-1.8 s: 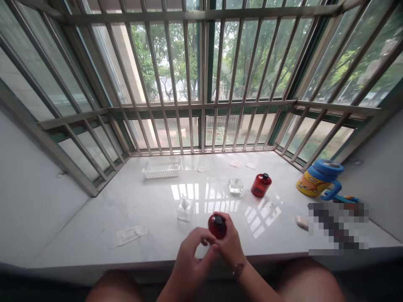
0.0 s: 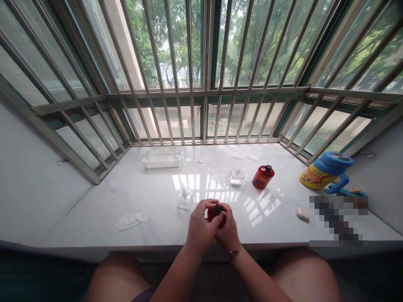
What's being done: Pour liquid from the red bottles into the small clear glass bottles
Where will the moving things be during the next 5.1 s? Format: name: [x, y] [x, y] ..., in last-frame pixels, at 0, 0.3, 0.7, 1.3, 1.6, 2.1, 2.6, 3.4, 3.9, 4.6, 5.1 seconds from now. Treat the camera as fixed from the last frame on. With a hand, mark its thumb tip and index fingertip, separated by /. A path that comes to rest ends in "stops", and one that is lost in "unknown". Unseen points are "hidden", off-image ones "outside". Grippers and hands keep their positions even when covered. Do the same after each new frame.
small black bottle cap: [217, 210] [194, 216] [154, 215] [154, 210] stops
small square clear glass bottle: [184, 200] [184, 200] [184, 200] [184, 200] [185, 200] [192, 207] [191, 210] [195, 210] [197, 211] stops
white pump top: [184, 190] [184, 190] [184, 190] [184, 190] [185, 192] [191, 198] [190, 201] [194, 202] [195, 203] stops
left hand: [220, 214]/[217, 209] [199, 217]/[193, 215] [158, 217]/[156, 215] [169, 206]/[164, 200] [191, 196]/[186, 188] [193, 202]/[193, 194] [193, 205]/[193, 197] [203, 206]/[197, 202] [198, 205]/[199, 202] [197, 208]/[199, 199] [198, 208]/[201, 204]

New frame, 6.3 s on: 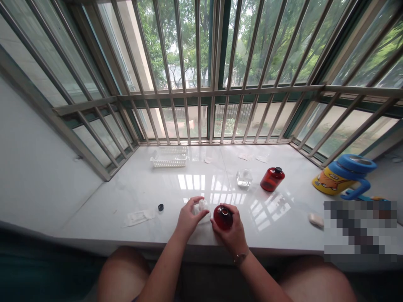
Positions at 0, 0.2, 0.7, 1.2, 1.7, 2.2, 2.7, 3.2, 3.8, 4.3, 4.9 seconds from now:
white pump top: [200, 206] [201, 205] [201, 206] [199, 205] [198, 196] [189, 196] [137, 215] stops
left hand: [208, 211]/[202, 202] [207, 209]/[200, 203] [207, 209]/[200, 204] [207, 210]/[201, 201] [201, 201]/[200, 195] [193, 200]/[191, 192] [136, 214]/[137, 208] [153, 211]/[151, 203] [205, 221]/[199, 201] [205, 228]/[197, 207] [200, 226]/[193, 209]
right hand: [214, 219]/[224, 206] [214, 220]/[224, 205] [214, 219]/[224, 205] [214, 219]/[224, 206] [215, 219]/[224, 205] [215, 220]/[224, 205] [214, 219]/[224, 205] [214, 219]/[224, 205] [225, 220]/[234, 201] [220, 221]/[229, 204] [216, 226]/[231, 207]

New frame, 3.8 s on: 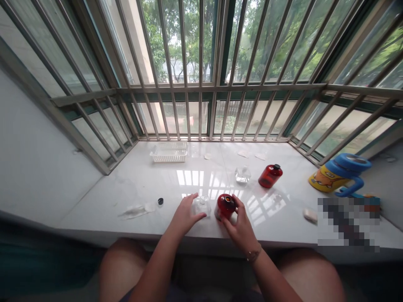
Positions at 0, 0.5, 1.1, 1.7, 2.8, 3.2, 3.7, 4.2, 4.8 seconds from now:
red plastic bottle: [225, 206] [227, 208] [224, 210] [220, 213] [225, 213] [225, 211] [228, 207] stops
small square clear glass bottle: [201, 207] [199, 212] [196, 211] [193, 212] [199, 221] [200, 222] [202, 223] [202, 224] [203, 226]
left hand: [204, 214]/[198, 195] [204, 221]/[196, 201] [199, 220]/[192, 203] [195, 223]/[188, 201] [205, 231]/[199, 206] [207, 232]/[200, 208] [208, 234]/[200, 208] [209, 235]/[200, 210] [209, 237]/[202, 211]
right hand: [223, 214]/[233, 196] [219, 215]/[228, 198] [215, 219]/[229, 202] [220, 223]/[223, 201] [225, 217]/[226, 200] [226, 215]/[224, 200] [227, 212]/[222, 198] stops

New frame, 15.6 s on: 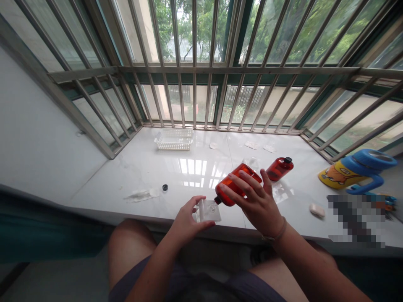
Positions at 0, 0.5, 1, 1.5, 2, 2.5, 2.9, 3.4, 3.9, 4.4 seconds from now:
red plastic bottle: [237, 185] [237, 184] [236, 183] [236, 183] [234, 183] [232, 184] [230, 185] [226, 196] [223, 197] [221, 197]
small square clear glass bottle: [208, 211] [208, 211] [209, 210] [209, 210] [208, 210] [208, 210] [208, 210] [204, 208] [194, 193] [192, 193]
left hand: [213, 224]/[206, 199] [213, 224]/[206, 199] [213, 224]/[207, 199] [214, 223]/[207, 199] [213, 223]/[206, 200] [213, 223]/[206, 200] [213, 223]/[206, 200] [210, 218]/[203, 197] [197, 199]/[192, 182] [178, 192]/[172, 177]
right hand: [237, 192]/[222, 187] [237, 191]/[221, 188] [236, 191]/[220, 188] [236, 191]/[219, 188] [234, 190]/[218, 188] [233, 191]/[216, 189] [233, 192]/[216, 190] [231, 199]/[225, 185] [217, 206]/[225, 189] [216, 207]/[224, 189]

